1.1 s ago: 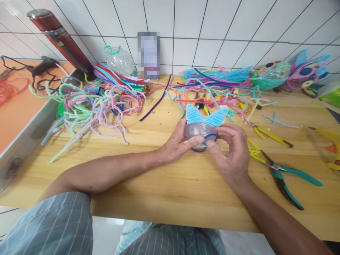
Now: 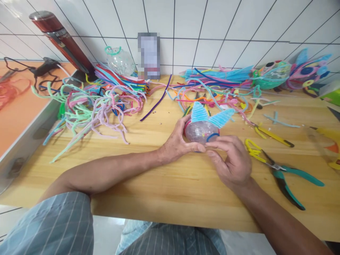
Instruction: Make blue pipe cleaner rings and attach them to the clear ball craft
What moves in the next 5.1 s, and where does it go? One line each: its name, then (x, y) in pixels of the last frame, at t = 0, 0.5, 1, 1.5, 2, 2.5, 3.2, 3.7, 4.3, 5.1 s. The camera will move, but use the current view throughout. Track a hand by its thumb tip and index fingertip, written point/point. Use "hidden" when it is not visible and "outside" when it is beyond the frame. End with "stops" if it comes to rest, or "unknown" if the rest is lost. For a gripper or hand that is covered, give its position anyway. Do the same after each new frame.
left hand: (207, 151)/(194, 114) (206, 156)/(196, 114) (206, 157)/(196, 115) (207, 143)/(198, 115) stops
right hand: (208, 149)/(205, 146) (210, 151)/(205, 153) (212, 150)/(208, 153) (225, 140)/(225, 145) (218, 139)/(219, 143) (217, 139)/(213, 138) (215, 139)/(212, 138) (214, 145)/(210, 134) (217, 140)/(216, 140) (213, 145)/(210, 136)

